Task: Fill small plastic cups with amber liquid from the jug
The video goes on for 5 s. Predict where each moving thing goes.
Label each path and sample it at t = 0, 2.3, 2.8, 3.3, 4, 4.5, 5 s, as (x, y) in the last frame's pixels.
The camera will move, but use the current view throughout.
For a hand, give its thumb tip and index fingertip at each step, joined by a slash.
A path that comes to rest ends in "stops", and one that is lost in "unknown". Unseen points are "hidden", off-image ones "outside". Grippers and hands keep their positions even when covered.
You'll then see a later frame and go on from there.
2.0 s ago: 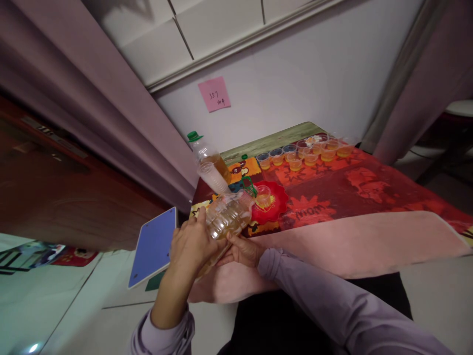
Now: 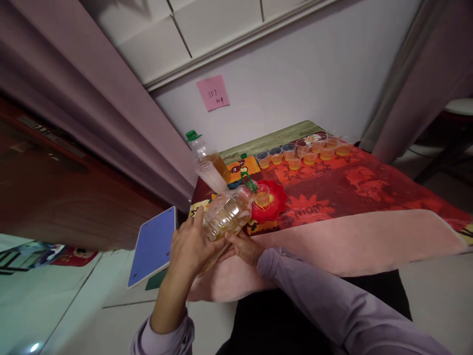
open clear jug with green handle: (225, 216) hidden hidden (191, 242) stops
small clear plastic cup: (262, 196) (273, 161) (276, 163) stops
small clear plastic cup: hidden (224, 212) (224, 212) (221, 209) (263, 196) stops
right hand: (221, 234)/(216, 229) (269, 164)/(273, 149) (275, 165)/(278, 154) (218, 220)/(218, 218) (262, 203)/(262, 201) (257, 204)/(264, 183) (245, 202)/(254, 178)

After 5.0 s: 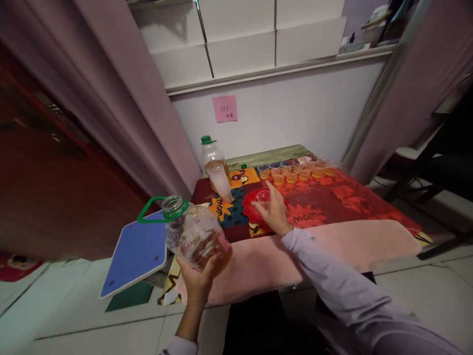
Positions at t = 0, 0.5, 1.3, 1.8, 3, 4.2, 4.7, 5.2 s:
open clear jug with green handle: (197, 237) (194, 234) (225, 220) (229, 217) (233, 214) stops
left hand: (215, 251)/(189, 240) (213, 250)/(184, 239) (225, 239)/(204, 215) (226, 237)/(209, 209) (231, 232)/(216, 203) stops
right hand: (253, 204)/(262, 183) (216, 255)/(217, 229) (229, 235)/(221, 231) (231, 232)/(220, 231) (235, 227)/(223, 226) stops

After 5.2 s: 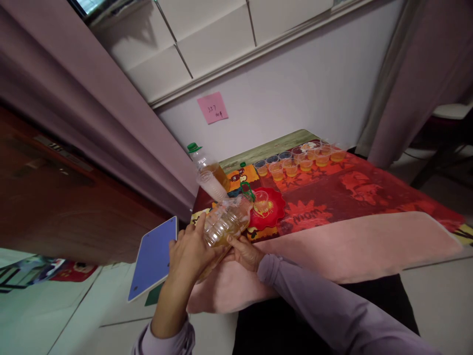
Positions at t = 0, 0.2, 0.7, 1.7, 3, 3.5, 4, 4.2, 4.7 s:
open clear jug with green handle: (224, 224) (224, 224) (224, 224) (224, 223) (225, 223) (225, 222) (224, 223) (222, 223) (187, 245)
left hand: (222, 243)/(205, 214) (222, 243)/(205, 213) (222, 243)/(205, 214) (221, 242)/(206, 215) (220, 243)/(206, 213) (221, 242)/(206, 213) (222, 241)/(205, 213) (225, 242)/(201, 216) (205, 258)/(189, 248)
right hand: (225, 238)/(218, 233) (225, 238)/(218, 233) (225, 238)/(218, 234) (226, 238)/(218, 233) (226, 238)/(219, 233) (226, 237)/(219, 235) (226, 237)/(219, 233) (224, 241)/(221, 230) (219, 254)/(218, 240)

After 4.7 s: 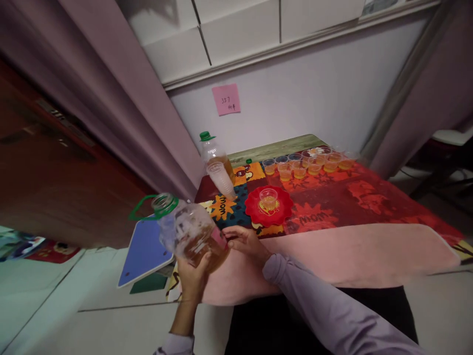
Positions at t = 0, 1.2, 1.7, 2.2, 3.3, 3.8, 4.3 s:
small clear plastic cup: (268, 201) (263, 199) (341, 171) (309, 164) (270, 174) hidden hidden
right hand: (226, 246)/(223, 232) (261, 205)/(263, 187) (337, 170)/(345, 165) (305, 167)/(314, 161) (267, 178)/(276, 167) (220, 172)/(218, 166) (218, 174)/(218, 176)

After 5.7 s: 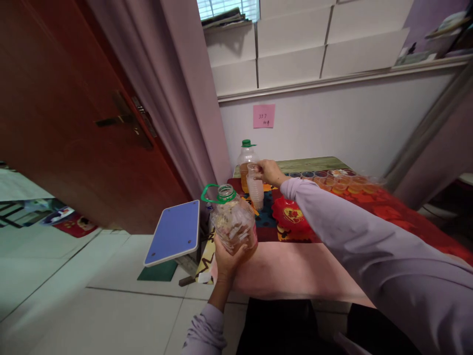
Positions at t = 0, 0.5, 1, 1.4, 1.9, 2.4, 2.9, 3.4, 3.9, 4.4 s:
open clear jug with green handle: (234, 224) (234, 221) (234, 220) (232, 221) (229, 224) (243, 215) (253, 213) (254, 213) stops
small clear plastic cup: (254, 173) (296, 197) (294, 206) stops
right hand: (256, 178)/(256, 174) (298, 195)/(295, 196) (298, 209)/(295, 202) (292, 211)/(298, 196) (261, 222)/(264, 205) (247, 241)/(248, 221) (257, 232)/(246, 223) (260, 229)/(244, 227) (263, 226)/(248, 222) (263, 225)/(248, 222)

